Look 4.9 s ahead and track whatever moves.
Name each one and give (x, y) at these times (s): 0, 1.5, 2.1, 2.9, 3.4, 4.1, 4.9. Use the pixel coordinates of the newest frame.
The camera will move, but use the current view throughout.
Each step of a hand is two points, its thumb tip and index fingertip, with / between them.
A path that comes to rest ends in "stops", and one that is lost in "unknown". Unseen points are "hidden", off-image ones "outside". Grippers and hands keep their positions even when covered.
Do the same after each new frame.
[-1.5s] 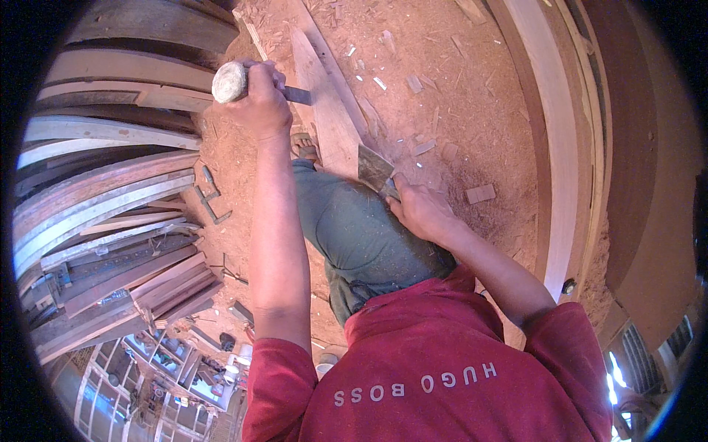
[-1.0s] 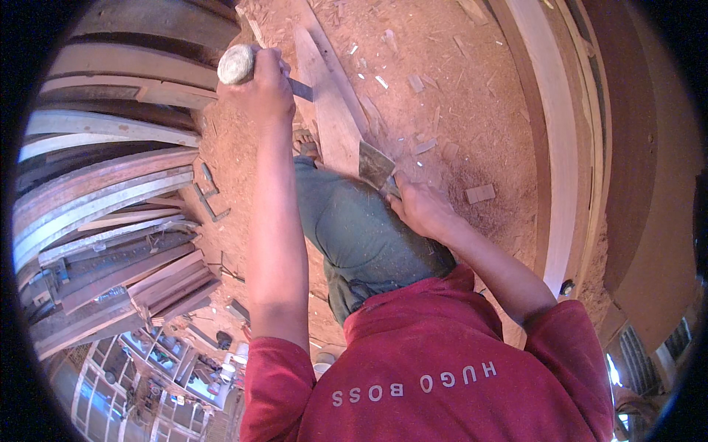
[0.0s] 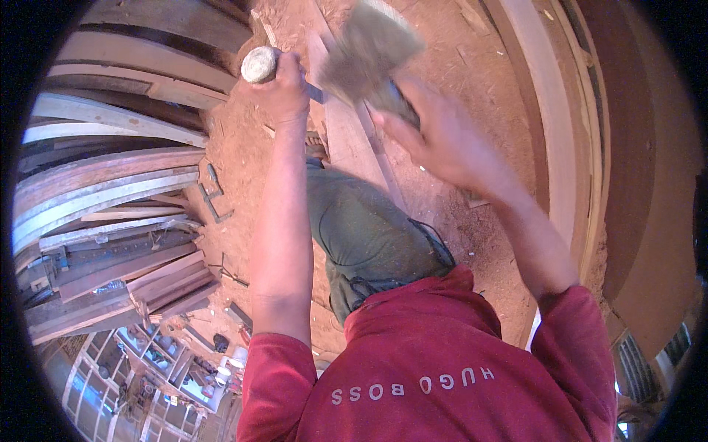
wooden-handled chisel: (285, 77) (283, 103) (286, 93) (288, 93) (293, 93) (280, 96) (279, 100)
short-handled steel hatchet: (382, 83) (390, 167) (390, 166) (390, 164) (391, 140) (308, 40) (301, 46)
left hand: (286, 54)/(283, 56) (281, 82)/(283, 81) (285, 68)/(286, 71) (289, 71)/(288, 70) (293, 70)/(295, 73) (284, 73)/(280, 68) (288, 71)/(275, 59)
right hand: (380, 119)/(392, 93) (393, 186)/(403, 166) (393, 186)/(404, 171) (394, 185)/(404, 168) (391, 163)/(400, 151) (330, 87)/(342, 57) (321, 93)/(338, 63)

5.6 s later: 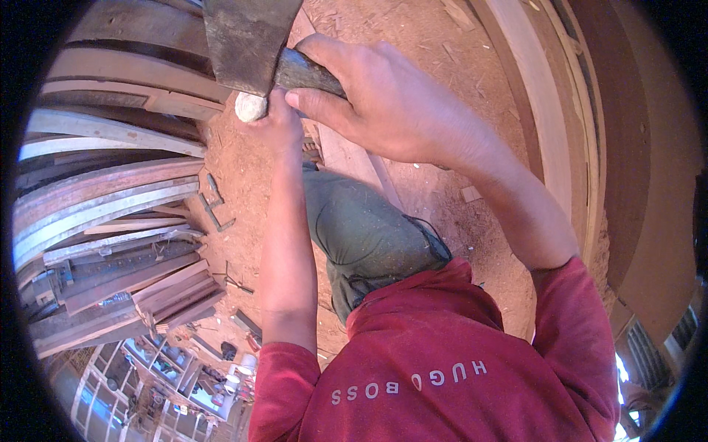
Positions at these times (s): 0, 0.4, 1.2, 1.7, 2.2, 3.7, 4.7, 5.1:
wooden-handled chisel: (269, 110) (269, 111) (262, 122) (274, 124) (275, 130) (271, 145) (322, 121) (317, 121)
short-handled steel hatchet: (279, 61) (252, 76) (323, 56) (346, 80) (346, 89) (221, 136) (426, 161) (405, 163)
left hand: (275, 84)/(259, 75) (276, 87)/(255, 80) (256, 107)/(255, 106) (269, 107)/(267, 105) (273, 113)/(269, 112) (275, 115)/(266, 109) (346, 107)/(326, 112) (337, 114)/(316, 112)
right hand: (297, 99)/(309, 69) (289, 104)/(297, 73) (332, 91)/(346, 67) (352, 114)/(363, 93) (352, 124)/(365, 105) (288, 152)/(287, 119) (419, 166)/(424, 164) (396, 165)/(403, 160)

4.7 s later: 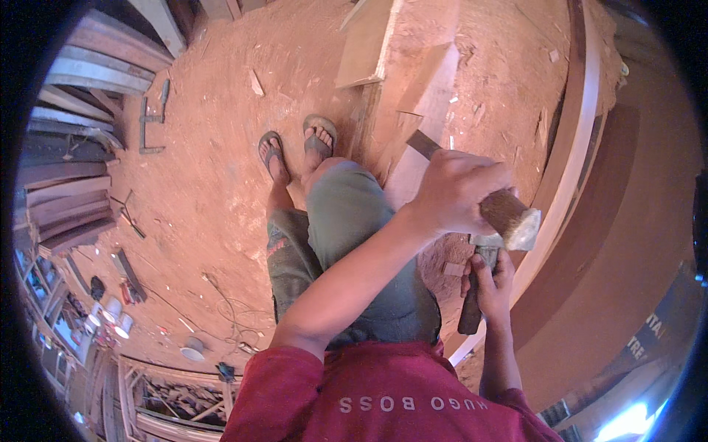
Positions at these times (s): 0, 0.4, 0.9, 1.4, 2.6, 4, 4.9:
wooden-handled chisel: (473, 188) (472, 186) (473, 187) (472, 184) (459, 171) (479, 157) (471, 146)
short-handled steel hatchet: (485, 256) (485, 260) (484, 256) (520, 251) (601, 303) (577, 278) (639, 330)
left hand: (513, 207)/(496, 194) (513, 214)/(497, 192) (511, 217)/(497, 192) (506, 213)/(493, 183) (498, 195)/(479, 175) (514, 179)/(503, 154) (511, 163)/(494, 139)
right hand: (477, 257)/(478, 255) (477, 256)/(478, 252) (474, 256)/(476, 250) (506, 259)/(509, 257) (566, 306)/(565, 287) (561, 282)/(557, 274) (610, 299)/(607, 278)

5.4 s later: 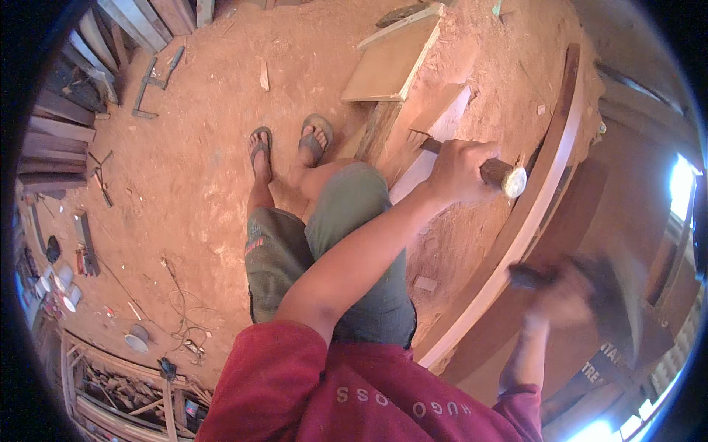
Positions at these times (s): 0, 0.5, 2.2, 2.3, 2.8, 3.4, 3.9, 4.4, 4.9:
wooden-handled chisel: (473, 165) (456, 219) (473, 203) (463, 191) (460, 177) (372, 92) (463, 213) (465, 190) (459, 182)
short-handled steel hatchet: (590, 290) (544, 268) (538, 283) (544, 285) (518, 251) (525, 259) (507, 261) (530, 267) (536, 243)
left hand: (499, 181)/(488, 164) (484, 234)/(469, 226) (489, 225)/(488, 210) (487, 216)/(484, 199) (484, 197)/(478, 182) (399, 85)/(373, 78) (488, 231)/(483, 217) (487, 210)/(478, 190) (484, 203)/(478, 185)
right hand: (550, 258)/(548, 260) (527, 267)/(518, 268) (516, 284)/(510, 282) (521, 285)/(515, 282) (500, 261)/(503, 260) (496, 262)/(494, 268) (481, 263)/(478, 265) (511, 268)/(503, 268) (529, 260)/(526, 258)

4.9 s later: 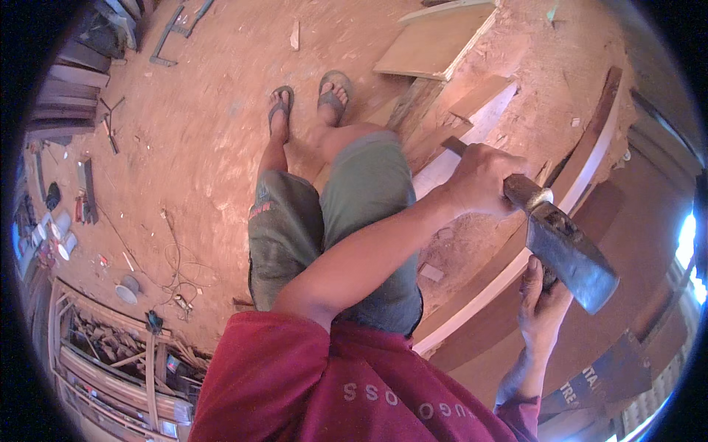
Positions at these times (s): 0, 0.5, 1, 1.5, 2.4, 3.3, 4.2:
wooden-handled chisel: (496, 176) (488, 173) (485, 190) (469, 148) (429, 177) hidden (430, 137)
short-handled steel hatchet: (564, 256) (579, 281) (588, 318) (560, 294) (493, 301) (611, 307) (534, 298)
left hand: (517, 203)/(515, 182) (511, 200)/(506, 179) (506, 213)/(500, 195) (492, 156)/(482, 138) (449, 175)/(445, 178) (435, 153)/(427, 144) (443, 154)/(438, 138)
right hand: (556, 273)/(551, 269) (554, 270)/(548, 270) (551, 299)/(549, 290) (533, 289)/(528, 285) (476, 309)/(473, 305) (555, 359)/(572, 317) (524, 320)/(541, 281)

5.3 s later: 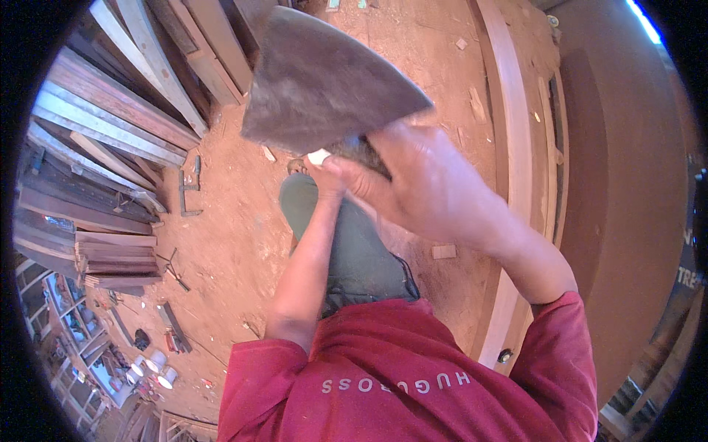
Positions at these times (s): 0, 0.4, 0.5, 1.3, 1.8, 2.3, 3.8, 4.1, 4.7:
wooden-handled chisel: (322, 161) (336, 165) (333, 163) (305, 144) (304, 136) (289, 143) (306, 148) stops
short-handled steel hatchet: (343, 110) (381, 135) (370, 164) (426, 168) (397, 157) (378, 134) (356, 63) (319, 73) (264, 93)
left hand: (345, 151)/(328, 145) (356, 159)/(339, 148) (364, 158)/(348, 147) (312, 129)/(309, 131) (308, 114)/(306, 121) (272, 124)/(276, 128) (304, 120)/(306, 130) (301, 122)/(303, 132) (298, 128)/(301, 137)
right hand: (350, 171)/(359, 133) (355, 181)/(375, 147) (373, 184)/(387, 157) (417, 193)/(427, 183) (389, 176)/(402, 173) (370, 153)/(380, 151) (300, 50)/(316, 48) (254, 45)/(271, 40) (255, 88)/(266, 79)

